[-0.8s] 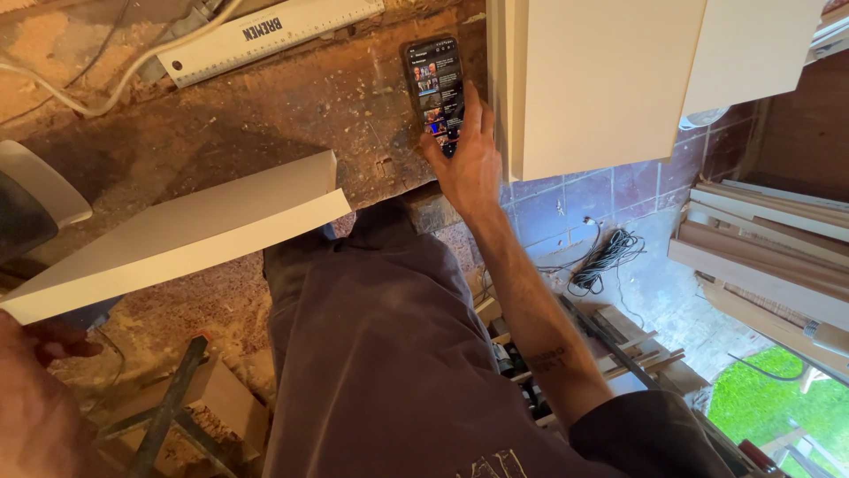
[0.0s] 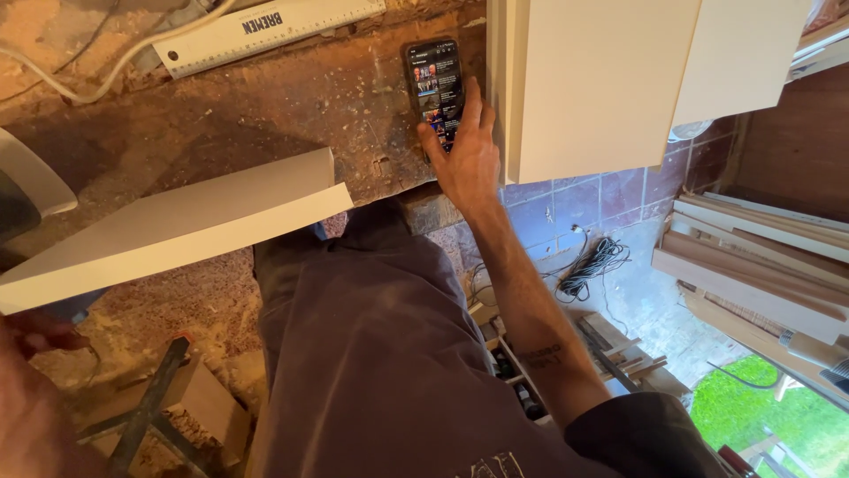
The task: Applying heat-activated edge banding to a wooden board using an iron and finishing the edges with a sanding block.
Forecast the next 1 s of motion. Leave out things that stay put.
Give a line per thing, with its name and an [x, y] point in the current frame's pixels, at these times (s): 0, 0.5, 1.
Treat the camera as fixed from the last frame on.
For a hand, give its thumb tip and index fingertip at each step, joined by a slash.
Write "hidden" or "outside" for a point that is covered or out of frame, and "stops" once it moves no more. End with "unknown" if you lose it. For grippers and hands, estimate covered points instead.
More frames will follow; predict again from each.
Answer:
left hand: outside/[52, 339] [10, 333]/[42, 342] [4, 330]/[50, 333]

